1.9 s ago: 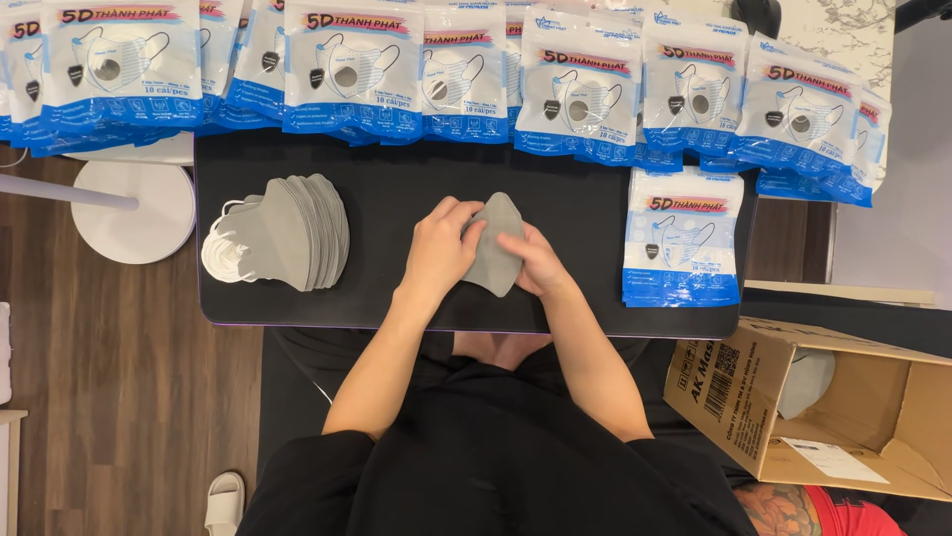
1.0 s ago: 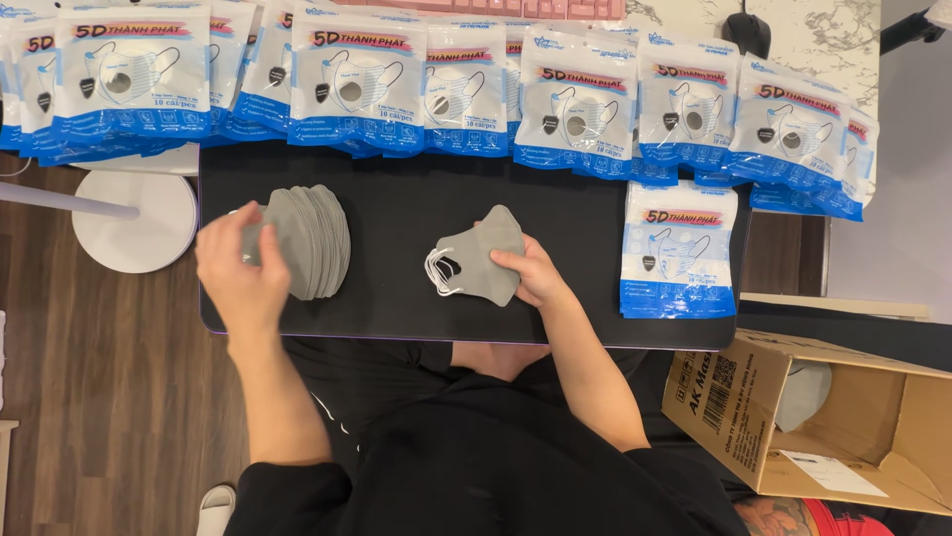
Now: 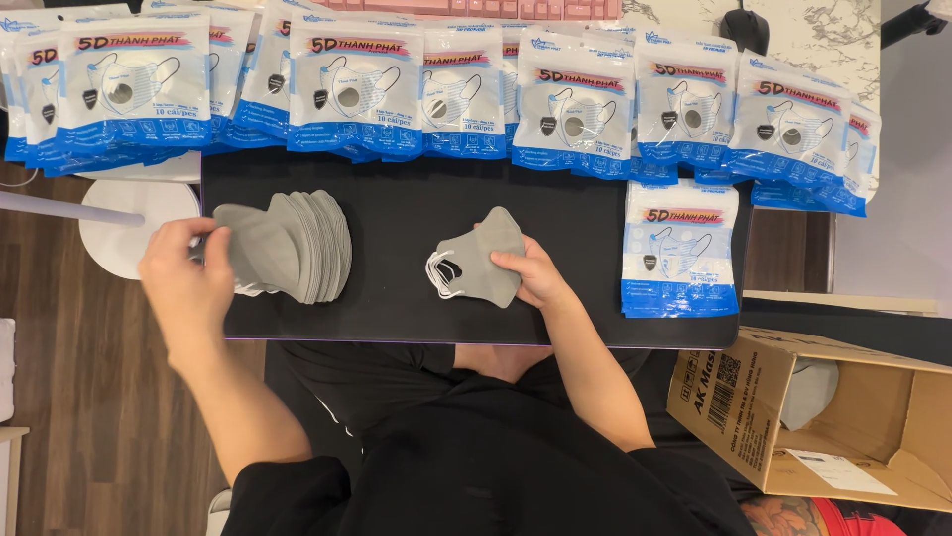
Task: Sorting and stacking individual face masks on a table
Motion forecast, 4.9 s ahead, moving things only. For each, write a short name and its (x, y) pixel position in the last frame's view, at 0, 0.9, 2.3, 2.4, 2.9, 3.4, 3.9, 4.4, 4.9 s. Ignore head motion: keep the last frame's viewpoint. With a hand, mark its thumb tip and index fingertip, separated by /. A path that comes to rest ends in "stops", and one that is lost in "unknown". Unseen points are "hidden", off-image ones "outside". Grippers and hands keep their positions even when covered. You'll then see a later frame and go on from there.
grey face mask: (262, 249) (492, 259) hidden hidden hidden hidden hidden hidden hidden
grey face mask: hidden (281, 245) (281, 245) (281, 245) (279, 242) (281, 260) (491, 263) (494, 259) hidden
left hand: (216, 232)/(213, 230) (483, 229)/(483, 222) (261, 231)/(259, 214) (275, 235)/(259, 206) (281, 231)/(257, 214) (241, 252)/(242, 246) (482, 239)/(480, 231) (483, 229)/(481, 222) (465, 237)/(457, 221)
right hand: (491, 255)/(478, 229) (526, 222)/(487, 222) (483, 252)/(482, 238) (484, 252)/(482, 238) (483, 252)/(482, 238) (489, 254)/(477, 228) (500, 244)/(488, 239) (496, 253)/(483, 235) (486, 252)/(478, 234)

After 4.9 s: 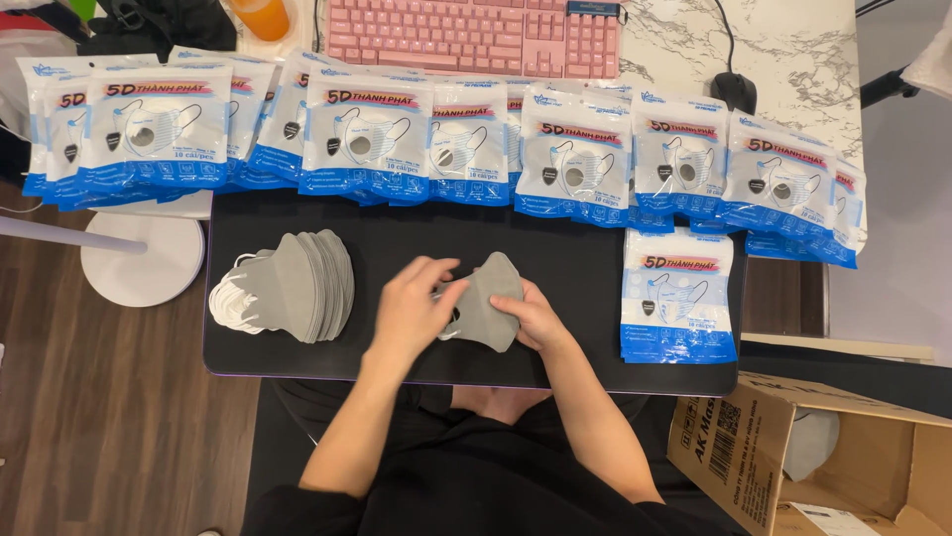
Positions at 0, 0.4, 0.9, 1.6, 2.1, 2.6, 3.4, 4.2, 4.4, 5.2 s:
grey face mask: (277, 287) (277, 287) (277, 287) (279, 285) (395, 328) (486, 303) hidden hidden hidden hidden
grey face mask: hidden hidden hidden hidden hidden (286, 285) (286, 285) (286, 285) (286, 283) (265, 303)
left hand: (466, 282)/(458, 265) (258, 262)/(247, 254) (289, 275)/(275, 245) (257, 276)/(246, 283) (382, 310)/(379, 307) (479, 280)/(478, 270) (454, 278)/(449, 260) (288, 277)/(271, 251) (287, 277)/(268, 251) (235, 295)/(226, 293)

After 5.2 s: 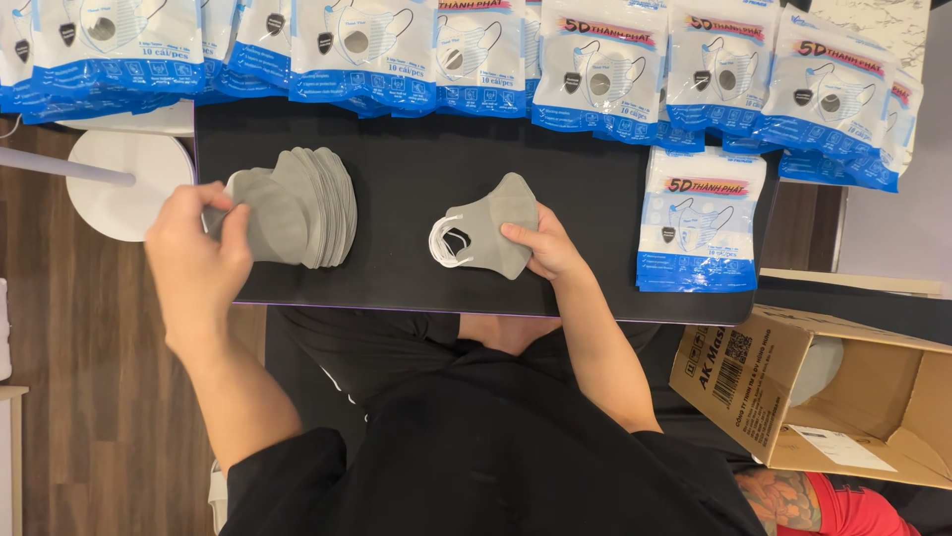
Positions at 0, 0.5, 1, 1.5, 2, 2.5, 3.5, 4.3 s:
bunch of grey face masks: (492, 228) (520, 216) (511, 228) (513, 225) (499, 227) (499, 227) (528, 220) (548, 249)
blue and white mask pouch: (701, 219) (701, 219) (701, 219) (701, 219) (701, 219) (707, 217) (446, 240) (438, 221)
grey face mask: (268, 214) (489, 236) (514, 226) hidden hidden hidden hidden hidden
left hand: (235, 211)/(225, 208) (473, 221)/(464, 197) (495, 209)/(493, 199) (496, 200)/(492, 193) (663, 222)/(632, 217) (650, 219)/(638, 228) (535, 244)/(505, 226) (478, 247)/(481, 241)
right hand: (503, 227)/(498, 206) (504, 230)/(503, 210) (543, 185)/(502, 188) (502, 226)/(499, 204) (500, 224)/(497, 200) (499, 225)/(497, 202) (516, 237)/(521, 234) (547, 248)/(551, 244)

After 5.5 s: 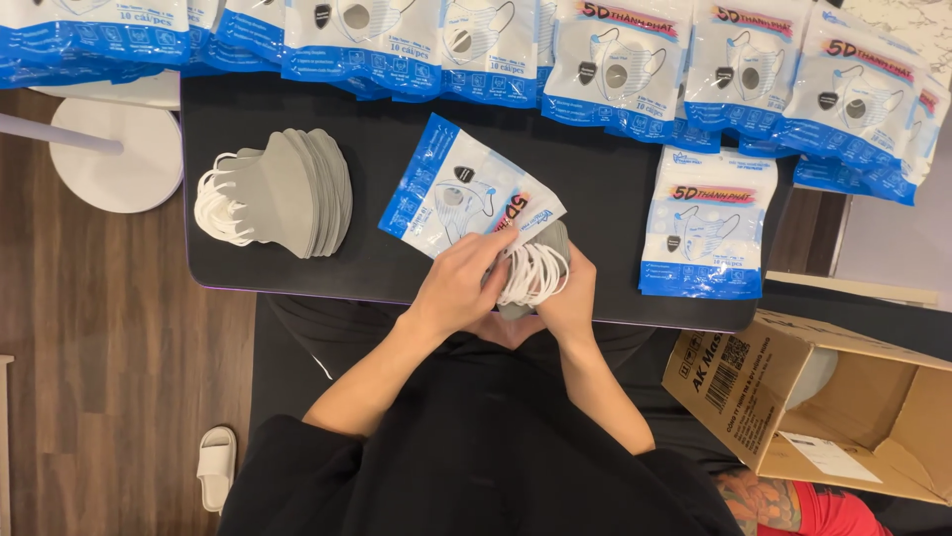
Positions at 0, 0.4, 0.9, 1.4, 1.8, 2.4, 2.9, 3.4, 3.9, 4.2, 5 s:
bunch of grey face masks: (537, 268) (548, 266) (525, 286) (543, 273) hidden hidden hidden hidden hidden hidden hidden
blue and white mask pouch: (470, 198) (480, 219) (458, 252) (475, 239) (520, 212) (518, 218) (492, 230) (489, 241) (526, 258) (513, 272) (510, 268)
left hand: (504, 259)/(519, 231) (515, 267)/(533, 251) (504, 271)/(516, 264) (523, 278)/(532, 272) (528, 273)/(536, 257) (527, 299)/(531, 294) (528, 290)/(527, 295) (530, 313)/(535, 321) (513, 295)/(508, 291) (473, 261)/(461, 249) (447, 262)/(449, 261)
right hand: (512, 263)/(529, 247) (517, 244)/(547, 234) (488, 292)/(542, 202) (496, 258)/(512, 246) (525, 251)/(541, 248) (526, 258)/(538, 244) (517, 269)/(528, 257) (527, 260)/(544, 238) (559, 257)/(577, 221) (570, 283)/(579, 272) (578, 278)/(582, 276)

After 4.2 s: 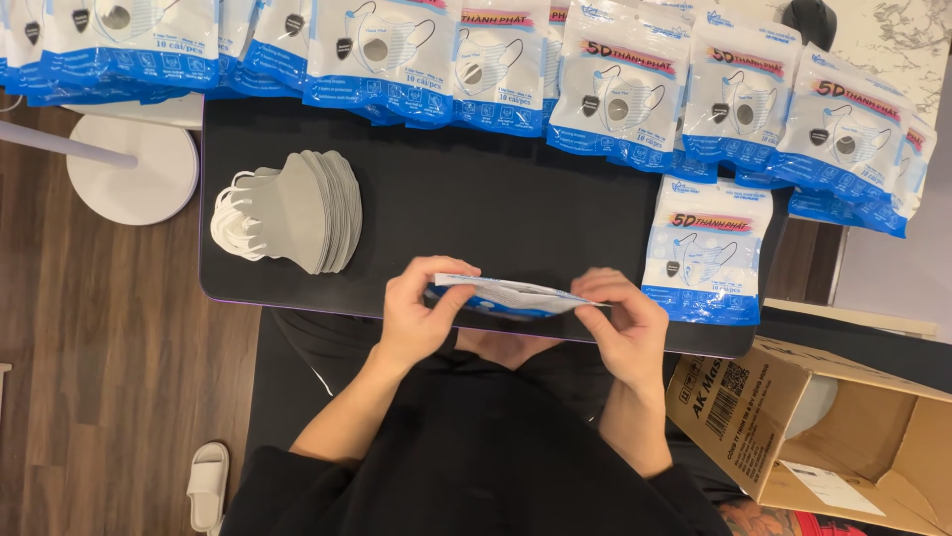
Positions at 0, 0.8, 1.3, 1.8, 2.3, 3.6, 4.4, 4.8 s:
blue and white mask pouch: (515, 296) (512, 293) (504, 285) (505, 296) (505, 303) (553, 372) (245, 28) (239, 23)
left hand: (476, 284)/(465, 273) (451, 285)/(453, 284) (449, 286)/(452, 292) (461, 300)/(471, 304) (472, 307)/(483, 312) (503, 382)/(555, 329) (205, 31)/outside (273, 143)/(261, 116)
right hand: (569, 308)/(578, 298) (578, 303)/(581, 302) (561, 302)/(571, 291) (560, 296)/(562, 301) (531, 308)/(543, 311) (600, 396)/(579, 348) (580, 295)/(596, 267) (690, 354)/(700, 334)

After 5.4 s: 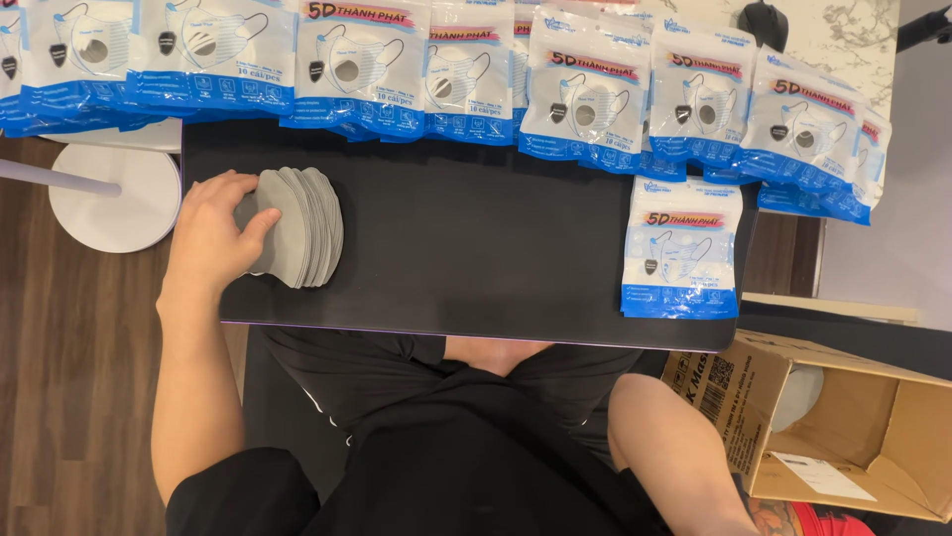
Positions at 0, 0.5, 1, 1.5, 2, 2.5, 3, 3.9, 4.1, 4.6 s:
grey face mask: (274, 225) (284, 233) (473, 273) (486, 267) (493, 263) (498, 259) (500, 262) (494, 259) stops
grey face mask: hidden hidden (274, 232) (274, 232) (274, 232) (274, 232) (274, 232) (265, 245) (252, 262) (378, 330)
left hand: (270, 213)/(258, 183) (268, 228)/(271, 222) (479, 246)/(475, 224) (450, 236)/(444, 221) (266, 208)/(267, 194) (272, 224)/(274, 187) (274, 224)/(255, 179) (255, 207)/(246, 214) (226, 232)/(226, 228) (381, 254)/(374, 242)

